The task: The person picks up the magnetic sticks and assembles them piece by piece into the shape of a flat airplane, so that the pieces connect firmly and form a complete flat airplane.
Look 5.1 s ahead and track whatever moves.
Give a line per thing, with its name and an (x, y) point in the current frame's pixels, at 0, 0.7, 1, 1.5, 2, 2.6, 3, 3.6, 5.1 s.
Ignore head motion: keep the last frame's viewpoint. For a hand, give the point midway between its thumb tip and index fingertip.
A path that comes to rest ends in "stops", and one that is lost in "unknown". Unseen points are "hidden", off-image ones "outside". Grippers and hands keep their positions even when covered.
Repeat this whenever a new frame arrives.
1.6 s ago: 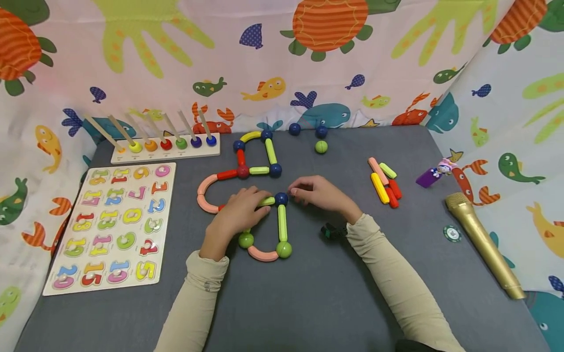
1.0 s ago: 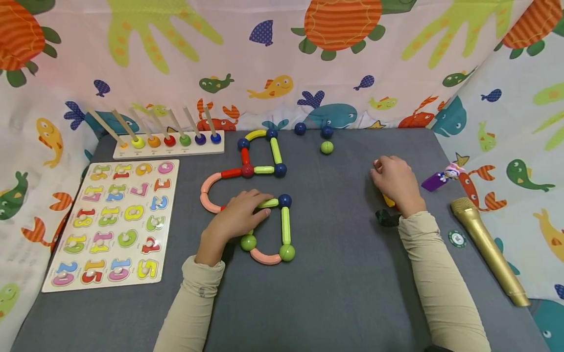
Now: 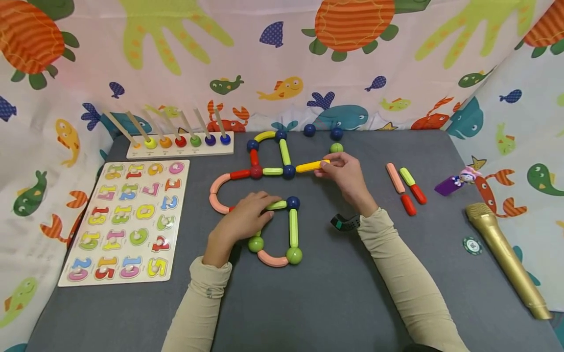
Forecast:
long pink magnetic stick: (396, 178) (359, 182) (345, 183) (323, 186) (308, 187) stops
short red magnetic stick: (408, 204) (362, 207) (342, 207) (311, 209) (304, 211) (304, 210) (304, 210) (365, 189) (365, 196)
dark blue magnetic ball: (309, 130) (309, 130) (309, 130) (309, 130) (309, 130) (309, 130) (309, 130) (309, 130) (336, 162)
right hand: (324, 162) (387, 169) (371, 173) (332, 177) (319, 179) (325, 177) (310, 210) (363, 191) (333, 162)

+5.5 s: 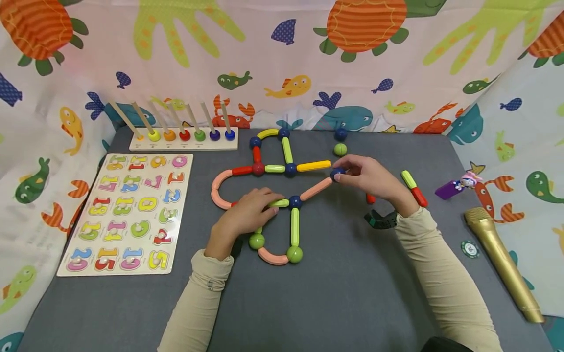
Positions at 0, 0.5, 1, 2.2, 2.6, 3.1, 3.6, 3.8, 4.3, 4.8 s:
short red magnetic stick: (370, 198) (370, 198) (370, 198) (370, 192) (357, 178) (346, 169) stops
right hand: (335, 174) (333, 166) (333, 169) (367, 186) (358, 172) (350, 162) (358, 149) (351, 145) (349, 152) (337, 151)

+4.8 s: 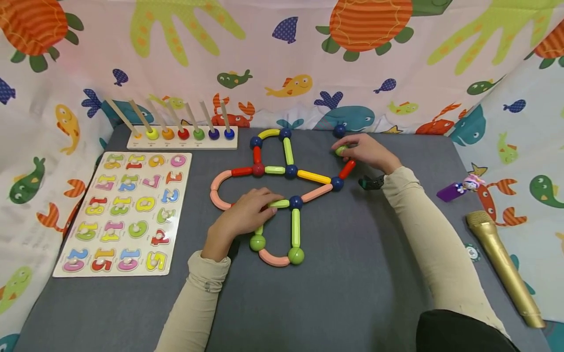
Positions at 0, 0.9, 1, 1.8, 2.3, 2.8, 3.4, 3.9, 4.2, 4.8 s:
short red magnetic stick: (421, 197) (421, 197) (421, 197) (421, 197) (421, 197) (421, 197) (407, 201) (413, 201) (375, 187) (356, 182)
short light green magnetic stick: (411, 180) (411, 180) (411, 180) (411, 180) (411, 180) (411, 180) (397, 186) (393, 195) stops
dark blue magnetic ball: (339, 131) (339, 131) (339, 131) (354, 141) (356, 145) (401, 172) stops
green magnetic ball: (341, 150) (359, 157) stops
right hand: (338, 151) (355, 138) (350, 133) (353, 131) (350, 132) (398, 158) (405, 203) (405, 200) (378, 183) (370, 173)

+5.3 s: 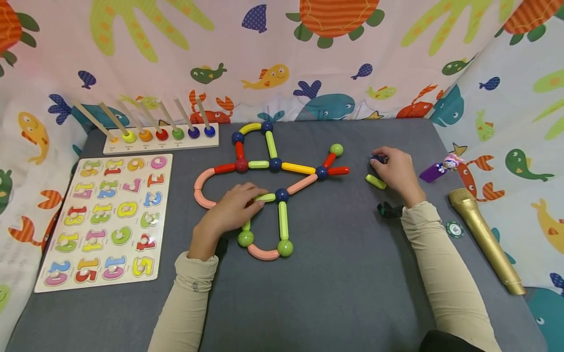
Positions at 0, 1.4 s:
short light green magnetic stick: (375, 182) (371, 165)
dark blue magnetic ball: (377, 159) (354, 179)

